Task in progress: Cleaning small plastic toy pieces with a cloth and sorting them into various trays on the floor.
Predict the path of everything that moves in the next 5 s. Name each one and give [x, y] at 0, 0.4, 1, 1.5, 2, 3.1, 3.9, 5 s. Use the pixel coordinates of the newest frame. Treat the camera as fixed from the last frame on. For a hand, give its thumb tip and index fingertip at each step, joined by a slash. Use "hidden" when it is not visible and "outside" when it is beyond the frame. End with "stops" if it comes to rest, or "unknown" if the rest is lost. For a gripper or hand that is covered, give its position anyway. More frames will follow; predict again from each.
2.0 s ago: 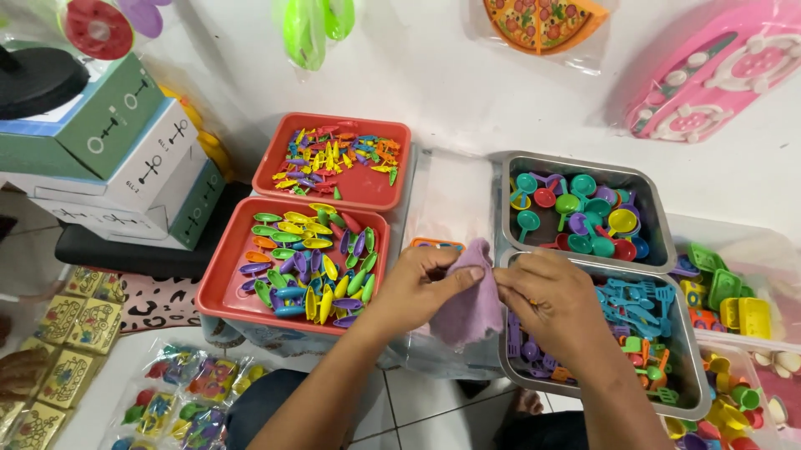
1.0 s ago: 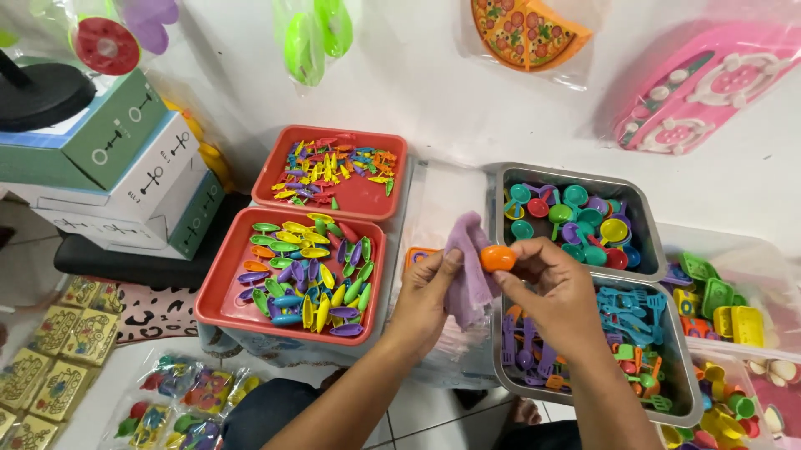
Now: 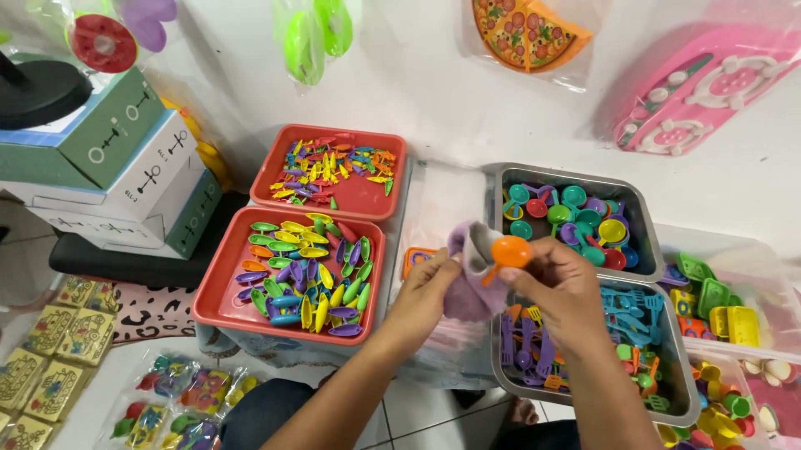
purple cloth: [474, 275] [473, 270] [471, 300] [405, 221] [404, 225] [409, 212] [477, 281] [469, 298]
orange toy pan: [511, 252] [507, 255] [500, 263] [519, 233] [469, 264] stops
purple toy cutlery set: hidden hidden hidden hidden hidden [531, 262] [518, 270] [492, 305]
left hand: [464, 254]/[480, 267] [452, 258]/[464, 271] [478, 283]/[461, 300] [383, 208]/[394, 209] [373, 208]/[380, 207] [391, 205]/[400, 200] [467, 274]/[479, 264] [475, 267]/[480, 278]
right hand: [501, 274]/[513, 261] [503, 276]/[520, 248] [491, 282]/[498, 264] [523, 240]/[528, 226] [481, 265]/[494, 221] [555, 278]/[559, 258] [503, 269]/[505, 267] [495, 279]/[481, 259]

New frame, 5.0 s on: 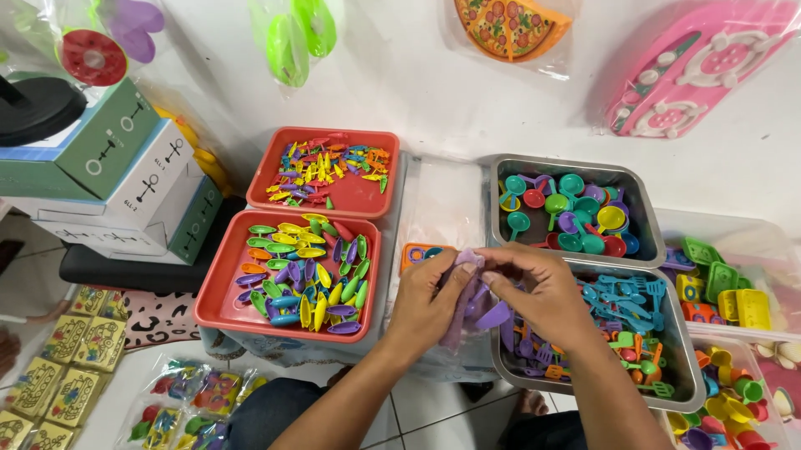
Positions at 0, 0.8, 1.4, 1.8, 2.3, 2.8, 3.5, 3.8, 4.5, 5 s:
purple cloth: [463, 297] [473, 296] [466, 288] [474, 293] [448, 282] [455, 273] [466, 280] [467, 276] [472, 272] [459, 289]
purple toy cutlery set: [488, 304] [503, 298] [503, 268] [502, 257] [480, 263] [500, 230] [475, 238] [484, 233] [498, 226] [484, 240]
left hand: [468, 266]/[474, 277] [485, 287]/[486, 279] [466, 263]/[469, 267] [481, 275]/[480, 255] [455, 251]/[460, 266] [421, 242]/[453, 244] [461, 257]/[467, 246] [447, 247]/[464, 254] [454, 267]/[461, 250] [459, 256]/[457, 252]
right hand: [490, 278]/[475, 258] [493, 266]/[491, 250] [517, 259]/[519, 250] [504, 254]/[510, 248] [486, 265]/[492, 257] [528, 237]/[530, 234] [479, 265]/[489, 248] [488, 258]/[492, 253] [485, 263]/[486, 273] [470, 281]/[476, 294]

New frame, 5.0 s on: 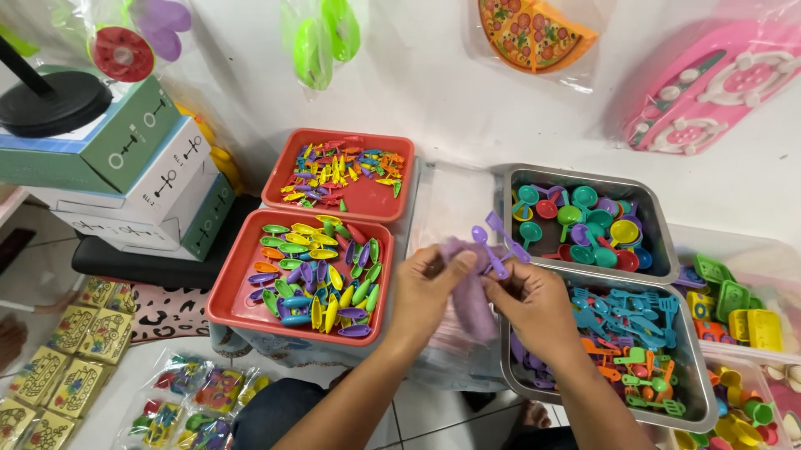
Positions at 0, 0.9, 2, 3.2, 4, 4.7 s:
purple cloth: [471, 291] [479, 279] [497, 292] [389, 214] [193, 204] [201, 212]
purple toy cutlery set: [498, 244] [506, 239] [533, 260] [478, 232] stops
left hand: [472, 258]/[470, 254] [477, 256]/[478, 261] [503, 276]/[500, 264] [375, 213]/[380, 201] [177, 208]/[178, 212] [181, 214]/[189, 213]
right hand: [482, 284]/[487, 298] [489, 283]/[492, 291] [520, 252]/[525, 239] [586, 230]/[589, 222] [559, 250]/[560, 244] [387, 219]/[391, 212]

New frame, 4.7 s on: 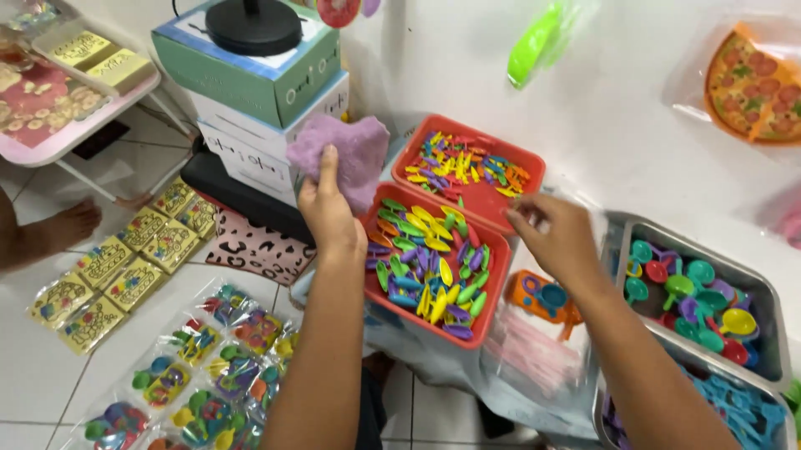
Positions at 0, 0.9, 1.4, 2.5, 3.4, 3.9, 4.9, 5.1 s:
purple cloth: [345, 153] [360, 159] [496, 213] [610, 265] [587, 295] [591, 289] [612, 281] [601, 285]
small red toy piece: hidden hidden [583, 232] [708, 245] [602, 288] [623, 285] [661, 257] [659, 260]
left hand: [333, 149]/[331, 150] [339, 148]/[344, 147] [483, 198]/[491, 198] [583, 246]/[592, 271] [601, 277]/[617, 264] [600, 276]/[600, 271] [597, 246]/[606, 273] [579, 276]/[598, 267]
right hand: [509, 214]/[513, 209] [456, 157]/[458, 145] [579, 240]/[591, 222] [656, 264]/[673, 255] [601, 288]/[599, 265] [603, 281]/[619, 291] [628, 266]/[642, 257] [623, 266]/[639, 259]

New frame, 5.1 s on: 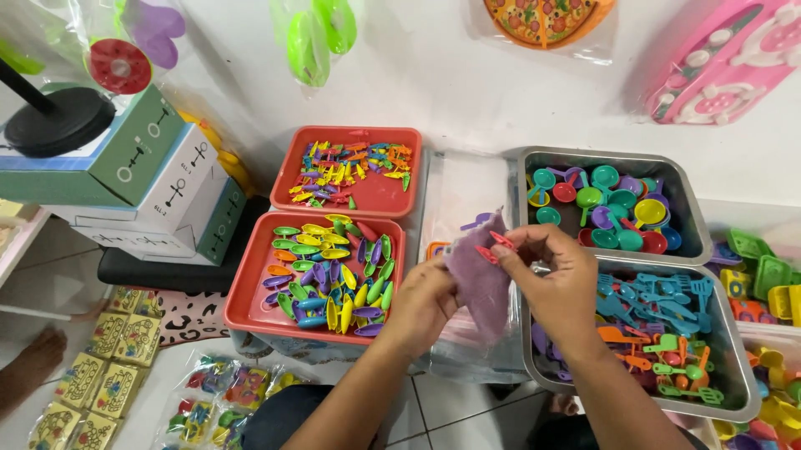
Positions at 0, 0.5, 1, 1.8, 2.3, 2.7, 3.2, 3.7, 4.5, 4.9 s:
purple cloth: [482, 275] [462, 287] [473, 290] [462, 287] [286, 199] [225, 222] [246, 220] [307, 219] [492, 276] [477, 295]
small red toy piece: [494, 247] [481, 247] [485, 250] [483, 261] [488, 242] [460, 225] stops
yellow toy vegetable piece: hidden hidden hidden hidden hidden hidden [362, 287] [405, 243] [501, 244] [491, 253]
left hand: [459, 274]/[474, 259] [466, 261]/[471, 260] [467, 274]/[476, 267] [467, 266]/[471, 261] [248, 199]/[260, 186] [171, 216]/[194, 211] [200, 207]/[217, 201] [269, 192]/[296, 200] [480, 272]/[482, 239] [476, 267]/[479, 249]
right hand: [494, 249]/[505, 237] [474, 271]/[479, 241] [488, 259]/[484, 243] [486, 272]/[479, 255] [502, 252]/[494, 240] [481, 273]/[483, 251] [368, 301]/[375, 289] [416, 248]/[419, 234] [504, 256]/[510, 242] [498, 272]/[495, 245]

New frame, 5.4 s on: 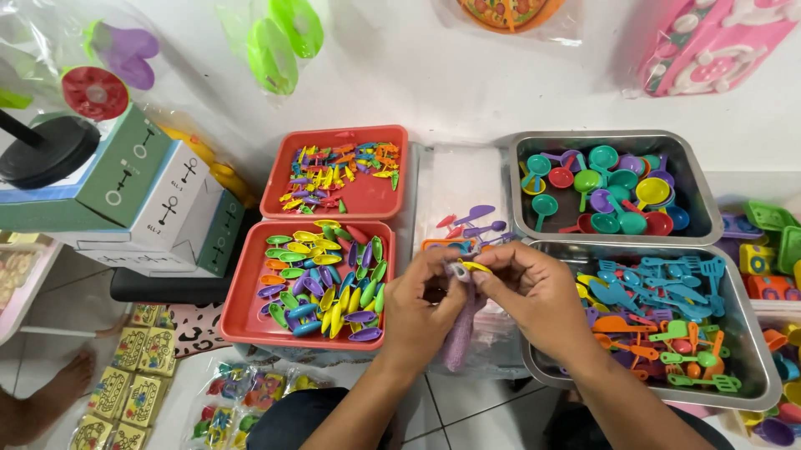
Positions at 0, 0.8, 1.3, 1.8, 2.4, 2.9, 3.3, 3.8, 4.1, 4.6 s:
purple cloth: [461, 315] [461, 285] [455, 284] [461, 287] [460, 274] [469, 288] [399, 234] [453, 271] [460, 282] [470, 315]
yellow toy vegetable piece: [476, 266] [477, 260] [478, 257] [480, 274] [481, 285] [489, 247] [483, 260] hidden hidden hidden
left hand: [459, 282]/[458, 256] [458, 275]/[442, 234] [460, 270]/[434, 235] [450, 266]/[456, 246] [459, 279]/[470, 274] [452, 264]/[461, 251] [379, 222]/[373, 207] [436, 259]/[440, 241] [460, 280]/[456, 255] [458, 268]/[465, 271]
right hand: [481, 281]/[476, 269] [476, 271]/[476, 257] [475, 269]/[474, 252] [482, 276]/[486, 259] [477, 281]/[462, 263] [491, 256]/[491, 235] [488, 270]/[487, 244] [485, 262]/[478, 247] [484, 268]/[492, 252] [477, 269]/[475, 260]

